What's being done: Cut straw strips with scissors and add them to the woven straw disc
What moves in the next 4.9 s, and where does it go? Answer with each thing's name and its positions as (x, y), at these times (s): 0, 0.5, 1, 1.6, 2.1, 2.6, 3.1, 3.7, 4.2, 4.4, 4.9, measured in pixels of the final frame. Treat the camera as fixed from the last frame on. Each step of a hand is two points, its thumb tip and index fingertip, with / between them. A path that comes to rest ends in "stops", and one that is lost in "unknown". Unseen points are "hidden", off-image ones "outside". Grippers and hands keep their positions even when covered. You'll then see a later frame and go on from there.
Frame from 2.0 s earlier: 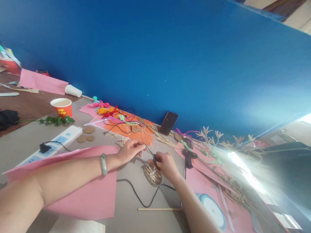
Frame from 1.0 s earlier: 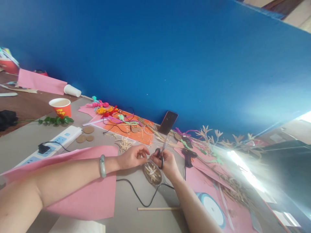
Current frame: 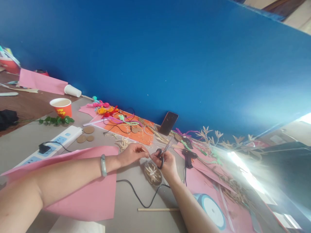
black-handled scissors: (163, 153) (157, 155) (154, 156) (154, 156) (157, 154) (157, 154) (161, 153) (160, 162) (162, 152) stops
short straw strip: (149, 155) (146, 147) (144, 146) (144, 147) (146, 147) (146, 149) (151, 157) hidden hidden hidden hidden
left hand: (149, 155)/(148, 156) (145, 146)/(144, 150) (144, 148)/(142, 148) (144, 148)/(143, 149) (145, 147)/(143, 149) (145, 147)/(146, 152) (149, 156)/(152, 158) (134, 139)/(137, 138) (137, 154)/(136, 153) (136, 153)/(136, 154) (139, 151)/(139, 153)
right hand: (152, 156)/(155, 156) (154, 160)/(162, 162) (153, 161)/(161, 163) (153, 160)/(161, 164) (153, 157)/(163, 163) (152, 157)/(162, 162) (153, 158)/(155, 158) (158, 167)/(165, 169) (156, 155)/(162, 159) stops

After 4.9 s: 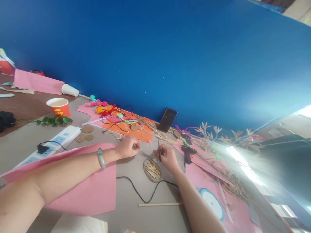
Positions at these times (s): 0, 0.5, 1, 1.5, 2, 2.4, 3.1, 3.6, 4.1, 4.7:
black-handled scissors: (159, 149) (161, 148) (161, 150) (156, 153) (153, 154) (152, 153) (153, 154) (153, 154) (156, 152) (158, 151)
short straw strip: (140, 148) (143, 144) (146, 152) (146, 151) (145, 145) stops
left hand: (139, 149)/(138, 151) (143, 144)/(141, 146) (146, 149)/(145, 150) (145, 146)/(145, 149) (144, 145)/(144, 146) (144, 145)/(144, 147) (144, 144)/(145, 147) (145, 144)/(144, 147) (145, 143)/(144, 147) (145, 141)/(142, 143)
right hand: (155, 151)/(160, 155) (155, 150)/(159, 154) (151, 154)/(154, 153) (151, 155)/(157, 157) (152, 158)/(159, 161) (151, 158)/(159, 161) (150, 158)/(160, 161) (150, 157)/(161, 161) (152, 155)/(162, 160) (151, 153)/(160, 157)

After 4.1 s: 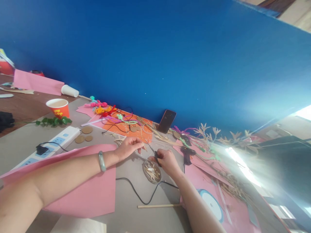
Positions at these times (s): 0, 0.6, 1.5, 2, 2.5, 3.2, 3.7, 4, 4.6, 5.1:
black-handled scissors: (155, 153) (158, 152) (161, 150) (156, 153) (156, 154) (157, 153) (161, 152) (159, 154) (158, 158) (163, 147)
short straw strip: (145, 146) (144, 146) (147, 150) (147, 149) (146, 148) (146, 149) (148, 152) (150, 155) (146, 145) hidden
left hand: (144, 144)/(144, 148) (144, 142)/(141, 144) (147, 151)/(147, 151) (144, 150)/(145, 149) (144, 151)/(144, 150) (145, 152)/(144, 150) (146, 151)/(148, 152) (147, 160)/(152, 153) (144, 147)/(145, 146) (110, 193)/(111, 190)
right hand: (151, 156)/(162, 161) (151, 154)/(160, 158) (152, 155)/(157, 156) (156, 158)/(162, 158) (158, 157)/(163, 158) (158, 155)/(163, 157) (151, 156)/(155, 155) (151, 159)/(153, 158) (158, 165)/(162, 165) (160, 150)/(165, 153)

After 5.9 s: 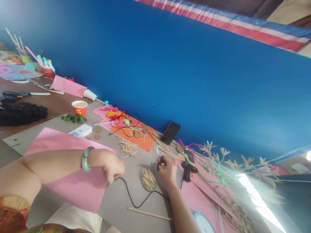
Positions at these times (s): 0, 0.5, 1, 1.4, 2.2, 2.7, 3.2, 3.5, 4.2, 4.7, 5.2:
black-handled scissors: (159, 159) (157, 160) (157, 161) (158, 162) (159, 157) (147, 151) (155, 150) (164, 154) (161, 158) (159, 160) (155, 162)
short straw strip: hidden hidden hidden hidden hidden hidden hidden (147, 152) (146, 156) (146, 159) (145, 155)
left hand: (109, 179)/(109, 179) (135, 147)/(137, 144) (137, 156)/(143, 151) (137, 155)/(143, 152) (134, 152)/(140, 148) (137, 152)/(136, 154) (137, 154)/(136, 156) (144, 156)/(145, 154) (145, 156)/(145, 157) (145, 156)/(145, 157) (145, 152)/(145, 153)
right hand: (159, 160)/(161, 164) (156, 161)/(158, 165) (158, 164)/(159, 166) (158, 164)/(159, 167) (155, 159)/(156, 158) (150, 153)/(148, 150) (150, 150)/(152, 151) (153, 154)/(157, 156) (148, 159)/(153, 160) (147, 161)/(152, 162) (148, 163)/(153, 164)

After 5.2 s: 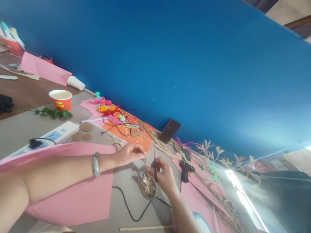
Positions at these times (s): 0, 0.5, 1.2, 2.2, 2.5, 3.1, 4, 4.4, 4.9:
black-handled scissors: (155, 166) (151, 168) (152, 168) (151, 168) (151, 168) (151, 167) (162, 164) stops
short straw strip: (145, 159) (145, 155) (145, 154) (145, 155) (145, 155) (145, 155) (146, 166) (145, 161) (147, 163)
left hand: (145, 157)/(144, 157) (144, 153)/(143, 153) (144, 153)/(143, 152) (144, 154)/(144, 154) (145, 154)/(144, 154) (145, 154)/(143, 154) (146, 168)/(146, 166) (146, 166)/(146, 157) (147, 162)/(145, 163)
right hand: (148, 168)/(153, 169) (147, 173)/(153, 175) (146, 174)/(153, 176) (145, 173)/(154, 176) (145, 173)/(155, 176) (146, 172)/(156, 177) (148, 167)/(154, 165) (149, 166)/(155, 165) (149, 164)/(155, 166)

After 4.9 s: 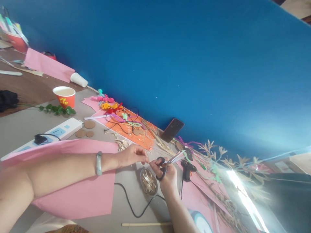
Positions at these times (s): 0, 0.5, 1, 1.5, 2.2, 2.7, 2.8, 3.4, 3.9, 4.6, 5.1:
black-handled scissors: (167, 164) (160, 166) (155, 165) (155, 165) (155, 165) (155, 165) (155, 165) (155, 164) (155, 164) (158, 159) (158, 159)
short straw strip: (149, 161) (148, 153) (149, 151) (149, 152) (148, 151) (148, 153) (148, 153) (147, 153) (148, 154) (150, 171) hidden
left hand: (150, 160)/(148, 162) (149, 150)/(146, 152) (148, 150)/(145, 150) (148, 151)/(146, 151) (147, 151)/(147, 151) (147, 153)/(147, 155) (147, 154)/(147, 156) (148, 155)/(148, 156) (148, 154)/(148, 157) (145, 177)/(149, 179) (144, 164)/(146, 153)
right hand: (151, 163)/(158, 164) (152, 166)/(158, 168) (151, 169)/(157, 171) (151, 169)/(157, 173) (150, 168)/(161, 173) (151, 169)/(159, 172) (152, 168)/(159, 172) (151, 167)/(159, 172) (151, 166)/(161, 173) (153, 160)/(164, 167) (153, 158)/(160, 166)

